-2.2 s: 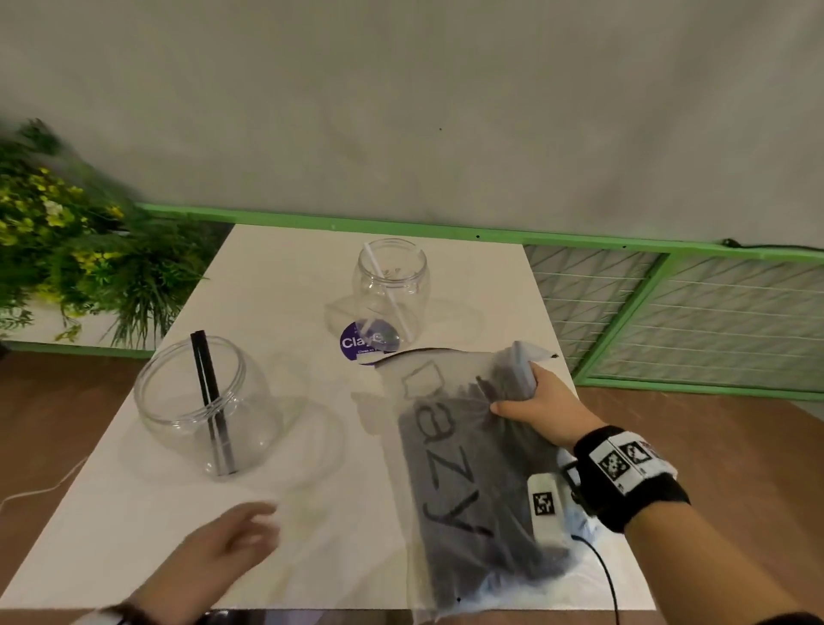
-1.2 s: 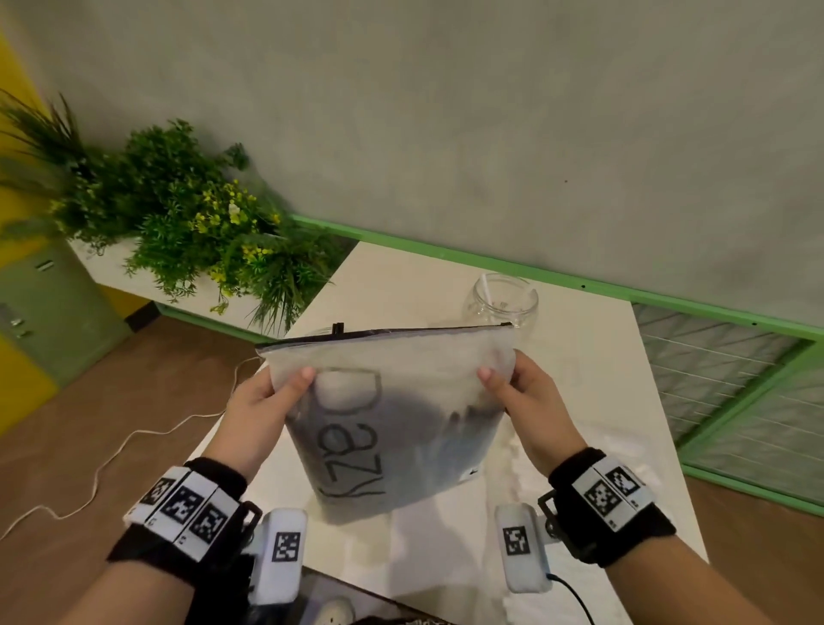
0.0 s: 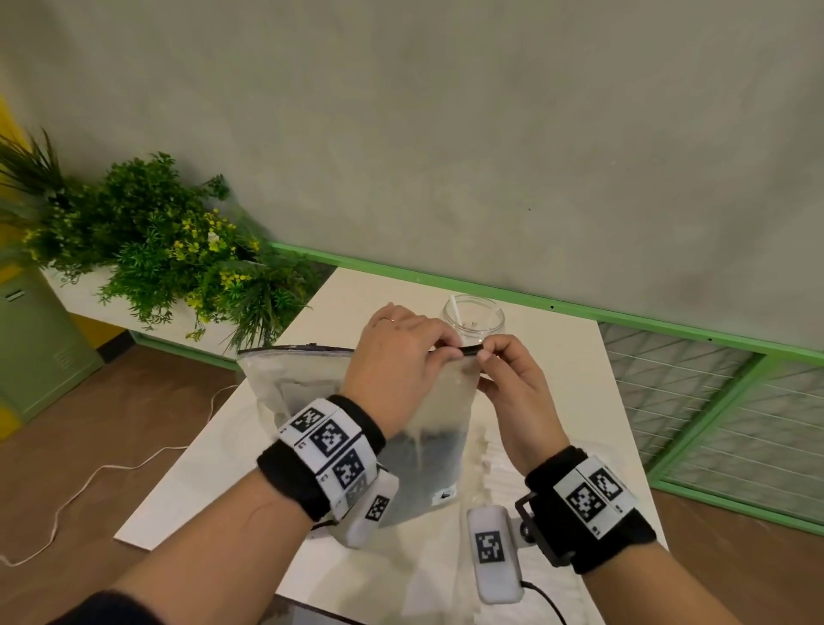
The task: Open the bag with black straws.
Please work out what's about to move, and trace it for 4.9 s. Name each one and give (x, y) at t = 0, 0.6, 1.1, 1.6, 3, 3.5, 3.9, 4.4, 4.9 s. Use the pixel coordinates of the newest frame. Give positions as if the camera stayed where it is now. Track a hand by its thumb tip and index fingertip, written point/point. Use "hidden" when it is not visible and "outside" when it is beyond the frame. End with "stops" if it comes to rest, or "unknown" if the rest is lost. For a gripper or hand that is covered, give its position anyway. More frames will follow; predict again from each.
frosted plastic zip bag: (409, 438) (382, 431) (394, 440) (396, 443) (392, 469) (390, 481) (386, 493) (392, 498) (385, 504)
bundle of black straws: hidden hidden hidden hidden (367, 410) (374, 419) (379, 434) (385, 445) (393, 448)
left hand: (460, 351)/(455, 352) (255, 350)/(259, 350) (368, 373)/(351, 369) (353, 406)/(322, 415) (328, 416)/(352, 344) (365, 416)/(347, 344) (369, 461)/(346, 364) (373, 464)/(363, 394) (373, 472)/(361, 443)
right hand: (479, 355)/(482, 358) (503, 342)/(503, 341) (504, 349)/(506, 351) (505, 355)/(504, 357) (487, 408)/(439, 362) (443, 410)/(432, 420) (438, 449)/(405, 446) (438, 441)/(434, 444) (405, 487)/(412, 405)

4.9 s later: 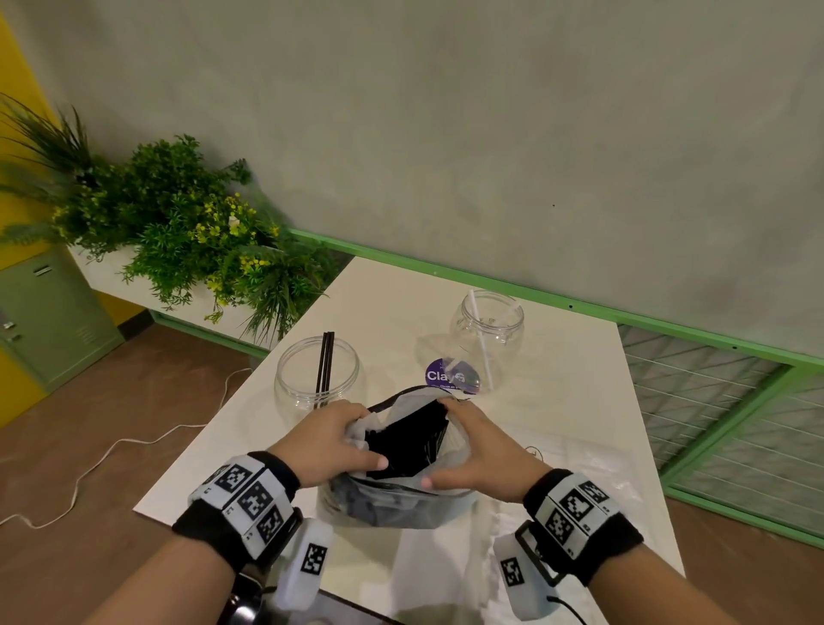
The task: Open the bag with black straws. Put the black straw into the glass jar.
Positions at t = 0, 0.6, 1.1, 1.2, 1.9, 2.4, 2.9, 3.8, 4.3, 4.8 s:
frosted plastic zip bag: (399, 496) (393, 520) (387, 501) (386, 497) (379, 492) (404, 481) (401, 484) (390, 475) (386, 487) (388, 490)
bundle of black straws: (409, 441) (407, 455) (407, 452) (403, 447) (409, 444) (446, 425) (420, 429) (386, 421) (381, 434) (391, 437)
left hand: (389, 463)/(377, 434) (390, 431)/(397, 411) (345, 399)/(368, 397) (336, 414)/(357, 413) (321, 431)/(332, 440) (361, 452)/(359, 445) (355, 451)/(355, 431) (334, 409)/(334, 410) (312, 430)/(321, 416) (327, 434)/(318, 420)
right hand: (420, 481)/(429, 398) (394, 489)/(405, 416) (416, 455)/(421, 430) (421, 466)/(420, 444) (425, 446)/(432, 450) (449, 437)/(443, 432) (419, 437)/(415, 390) (403, 411)/(403, 391) (402, 410)/(402, 401) (411, 411)/(414, 405)

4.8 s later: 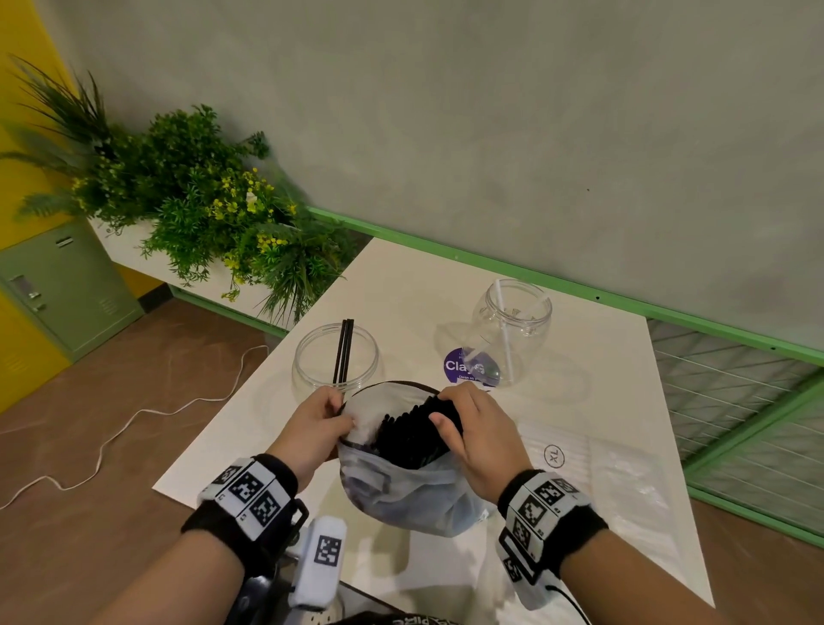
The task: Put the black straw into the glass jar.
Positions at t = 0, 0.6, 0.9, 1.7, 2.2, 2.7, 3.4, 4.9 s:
frosted plastic zip bag: (408, 490) (418, 492) (416, 489) (409, 486) (409, 496) (395, 481) (373, 478) (392, 471)
bundle of black straws: (412, 434) (410, 432) (425, 422) (419, 414) (411, 409) (384, 408) (391, 403) (395, 403)
left hand: (346, 426)/(337, 413) (403, 488)/(400, 420) (386, 470)/(368, 412) (374, 460)/(363, 437) (404, 450)/(383, 394) (375, 445)/(357, 413) (372, 451)/(350, 408) (397, 459)/(391, 461)
right hand: (436, 410)/(436, 402) (433, 414)/(437, 401) (436, 438)/(476, 364) (437, 447)/(443, 408) (399, 443)/(416, 379) (392, 426)/(398, 378) (374, 510)/(384, 436) (413, 487)/(403, 480)

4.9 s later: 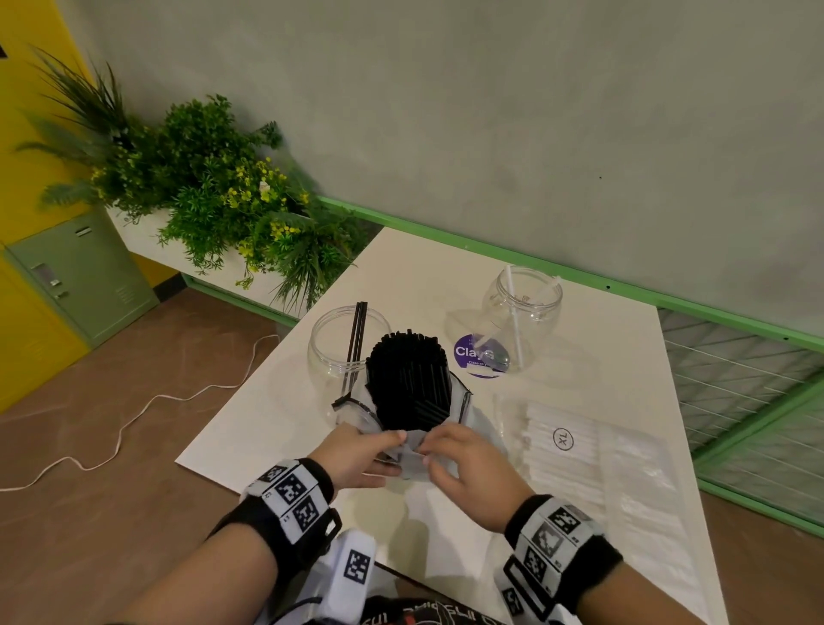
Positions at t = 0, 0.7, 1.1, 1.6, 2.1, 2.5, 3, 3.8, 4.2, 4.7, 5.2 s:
frosted plastic zip bag: (406, 445) (412, 451) (427, 451) (442, 453) (440, 457) (439, 456) (439, 458) (440, 458) (444, 457) (418, 462) (408, 468)
bundle of black straws: (408, 380) (417, 382) (415, 377) (435, 380) (430, 386) (434, 389) (434, 390) (433, 382) (437, 384) stops
left hand: (410, 433)/(404, 437) (394, 447)/(400, 455) (413, 438)/(403, 442) (423, 432)/(419, 445) (418, 449)/(417, 454) (415, 454)/(416, 455) (408, 455)/(406, 461) (412, 452)/(406, 454) (408, 453)/(415, 445) (406, 458)/(407, 440) (398, 446)/(376, 411)
right hand: (426, 459)/(415, 454) (432, 441)/(428, 398) (428, 428)/(443, 407) (469, 397)/(470, 364) (466, 381)/(460, 380) (471, 351)/(474, 353) (478, 342)/(479, 353) (431, 393)/(463, 330) (462, 359)/(462, 338) (433, 442)/(426, 416) (422, 458)/(415, 427)

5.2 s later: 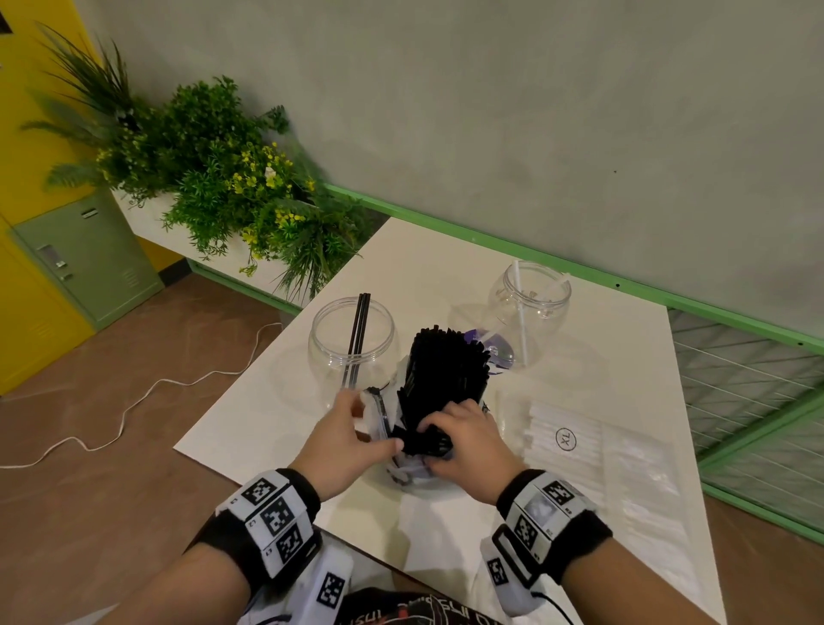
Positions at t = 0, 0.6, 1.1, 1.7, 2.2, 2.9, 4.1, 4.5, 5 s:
frosted plastic zip bag: (407, 464) (430, 466) (440, 469) (432, 468) (423, 466) (407, 473) (426, 474) (402, 477) (413, 480)
bundle of black straws: (442, 383) (444, 387) (450, 388) (453, 377) (424, 370) (424, 375) (424, 385) (427, 381) (424, 391)
left hand: (398, 442)/(376, 406) (406, 442)/(400, 404) (406, 444)/(392, 390) (409, 450)/(414, 411) (390, 443)/(411, 394) (397, 446)/(405, 390) (390, 458)/(402, 393) (388, 463)/(406, 399) (407, 492)/(411, 433)
right hand: (421, 455)/(415, 423) (469, 408)/(482, 372) (481, 396)/(487, 349) (437, 399)/(442, 405) (415, 392)/(411, 359) (415, 450)/(398, 419) (459, 397)/(455, 356) (413, 473)/(412, 440) (453, 487)/(440, 467)

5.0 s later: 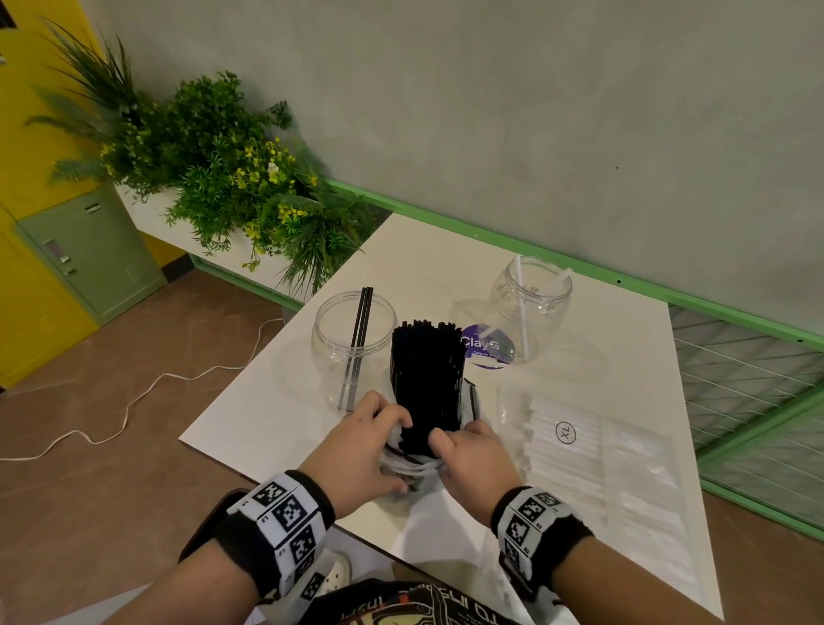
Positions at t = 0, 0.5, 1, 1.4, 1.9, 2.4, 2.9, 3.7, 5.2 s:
frosted plastic zip bag: (415, 470) (412, 467) (411, 463) (416, 466) (426, 466) (422, 481) (434, 485) (426, 452) (453, 450)
bundle of black straws: (426, 383) (427, 381) (430, 376) (432, 371) (441, 375) (440, 371) (457, 391) (456, 374) (461, 384)
left hand: (409, 482)/(413, 424) (419, 422)/(396, 431) (410, 475)/(408, 450) (438, 435)/(425, 441) (405, 458)/(389, 446) (407, 455)/(417, 443) (383, 458)/(375, 467) (413, 443)/(427, 446) (396, 419)/(394, 419)
right hand: (454, 477)/(441, 457) (449, 480)/(438, 469) (440, 457)/(432, 414) (435, 464)/(433, 432) (453, 419)/(451, 401) (426, 461)/(432, 424) (478, 378)/(501, 357) (438, 429)/(468, 377) (501, 443)/(490, 399)

